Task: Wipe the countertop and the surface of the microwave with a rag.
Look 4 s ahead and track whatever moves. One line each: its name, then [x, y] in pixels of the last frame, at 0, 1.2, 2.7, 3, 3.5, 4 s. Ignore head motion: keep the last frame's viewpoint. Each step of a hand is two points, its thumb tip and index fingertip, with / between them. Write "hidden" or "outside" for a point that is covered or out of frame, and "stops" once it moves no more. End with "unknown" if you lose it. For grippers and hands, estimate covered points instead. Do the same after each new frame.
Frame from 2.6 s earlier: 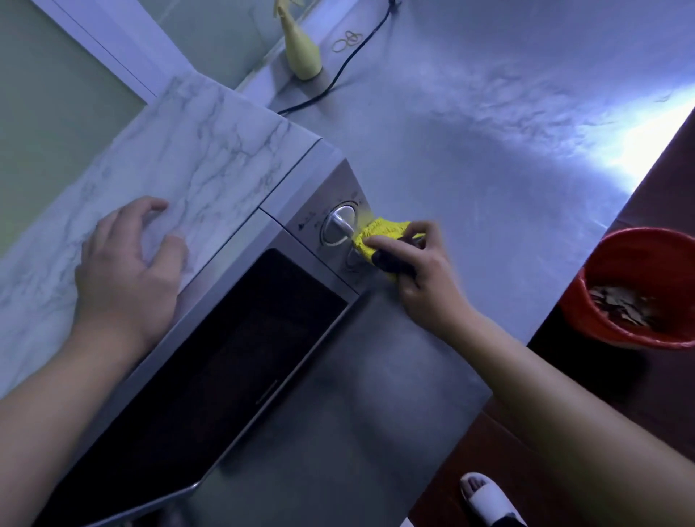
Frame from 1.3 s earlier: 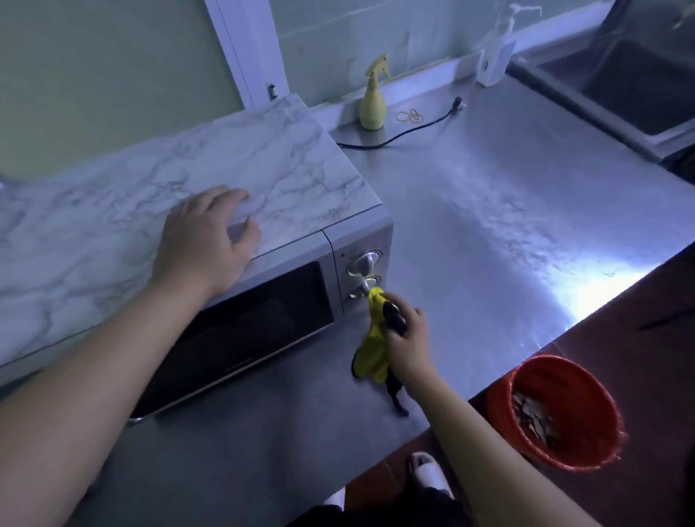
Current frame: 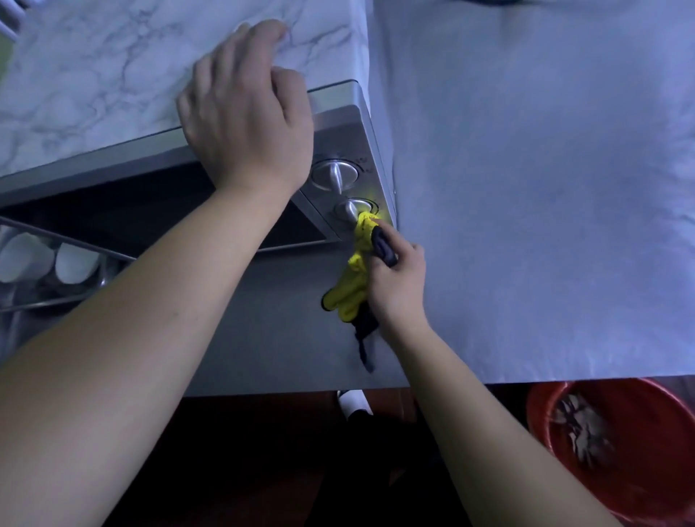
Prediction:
yellow and gray rag: [354, 280] [397, 266] [381, 239] [493, 229] [535, 284] [521, 287]
marble-topped microwave: [185, 98] [185, 98] [185, 98] [185, 98] [185, 98] [194, 121]
left hand: [271, 70]/[277, 21] [273, 71]/[275, 25] [276, 78]/[280, 36] [276, 78]/[279, 36] [277, 84]/[276, 42] [177, 80]/[180, 162]
right hand: [374, 260]/[360, 231] [415, 257]/[430, 216] [406, 231]/[393, 218] [501, 210]/[511, 185] [502, 293]/[482, 263] outside

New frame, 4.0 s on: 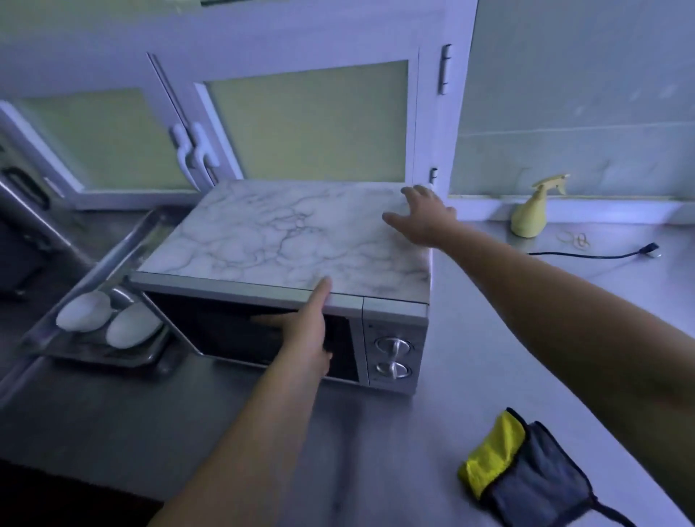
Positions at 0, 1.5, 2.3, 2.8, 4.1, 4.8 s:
yellow and gray rag: [527, 469] [527, 469] [527, 469] [512, 476] outside [114, 475]
marble-topped microwave: [299, 272] [338, 298] [328, 281] [332, 268] stops
left hand: [327, 270]/[288, 300] [229, 324]/[239, 315] [207, 299]/[211, 303] [282, 493]/[290, 484] outside/[208, 506] [101, 501]/[109, 460]
right hand: [385, 212]/[404, 193] [419, 355]/[436, 367] [409, 312]/[409, 306] [542, 471]/[544, 450] outside/[287, 484] [155, 469]/[139, 453]

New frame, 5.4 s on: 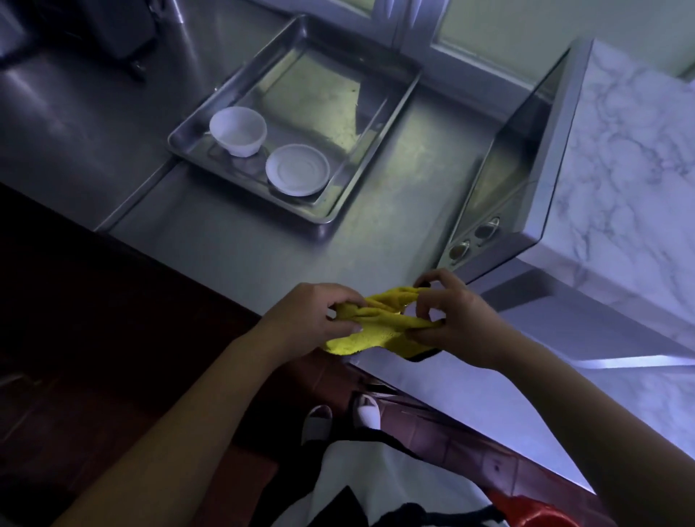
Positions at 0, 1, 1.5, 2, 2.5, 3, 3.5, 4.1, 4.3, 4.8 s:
yellow and gray rag: [380, 323] [370, 297] [327, 320] [285, 375] [305, 334] [387, 254] [381, 297] [382, 297] [414, 335] [570, 425]
left hand: [358, 328]/[366, 303] [313, 312]/[331, 302] [324, 371]/[316, 368] [274, 378]/[262, 369] [283, 328]/[270, 321] [332, 297]/[337, 272] [334, 291]/[331, 270] [354, 316]/[361, 297] [388, 315]/[401, 294] [495, 388]/[501, 393]
right hand: [408, 334]/[422, 327] [395, 333]/[388, 321] [351, 318]/[336, 316] [319, 343]/[313, 343] [355, 341]/[346, 336] [414, 291]/[406, 279] [397, 281]/[385, 271] [382, 342]/[380, 297] [407, 354]/[406, 326] [477, 438]/[472, 392]

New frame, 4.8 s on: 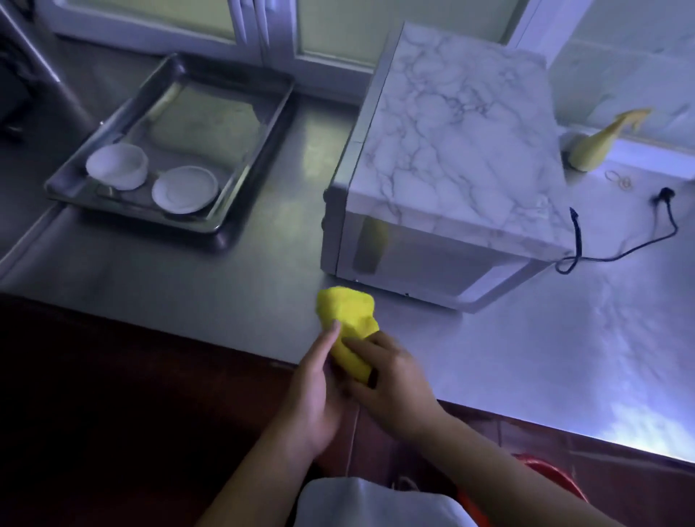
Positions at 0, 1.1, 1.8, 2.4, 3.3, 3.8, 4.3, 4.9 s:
yellow and gray rag: [350, 326] [371, 241] [481, 261] [334, 269] [523, 278] [434, 312] [454, 255] [524, 324]
left hand: [344, 328]/[367, 335] [391, 219]/[356, 211] [531, 256]/[471, 238] [305, 237]/[308, 224] [576, 284]/[529, 256] [400, 290]/[406, 285] [496, 248]/[454, 231] [550, 316]/[542, 302]
right hand: [348, 381]/[341, 342] [469, 174]/[466, 146] [463, 172]/[462, 151] [468, 173]/[465, 147] stops

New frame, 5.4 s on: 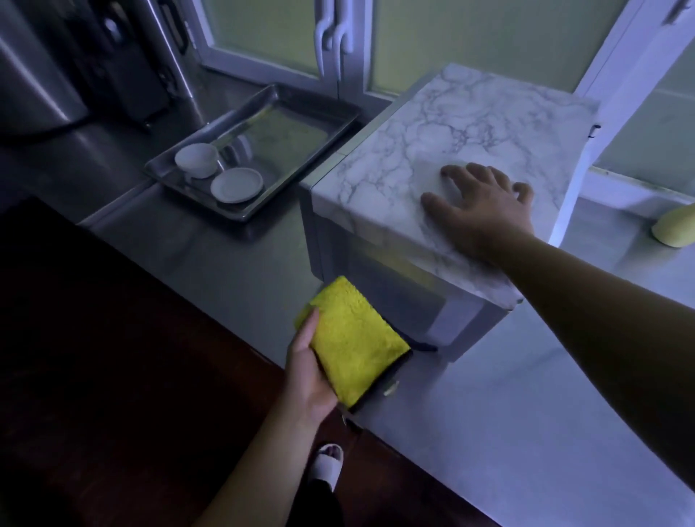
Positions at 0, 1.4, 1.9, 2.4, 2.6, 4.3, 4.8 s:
yellow and gray rag: [354, 340] [300, 264] [423, 314] [488, 390] [365, 363] [330, 239] [389, 311]
left hand: [324, 308]/[347, 308] [288, 242]/[288, 239] [450, 313]/[413, 306] [459, 360]/[480, 367] [349, 336]/[361, 333] [357, 262]/[334, 239] unknown

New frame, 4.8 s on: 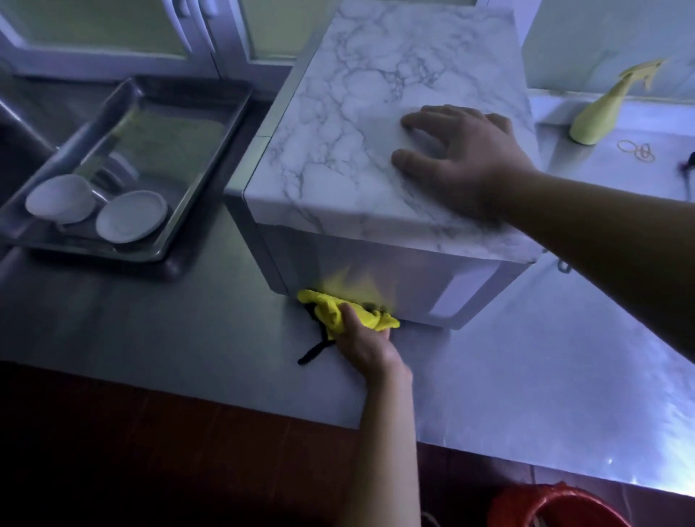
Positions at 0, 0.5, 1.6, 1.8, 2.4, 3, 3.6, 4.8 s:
yellow and gray rag: [391, 309] [488, 366] [518, 269] [514, 270] [468, 340] [580, 304] [497, 341] [527, 292]
right hand: [397, 148]/[404, 116] [433, 211]/[437, 178] [480, 284]/[539, 240] [481, 280]/[537, 250] [460, 371]/[464, 338] [556, 318]/[583, 272] [492, 330]/[495, 312] [524, 276]/[522, 263]

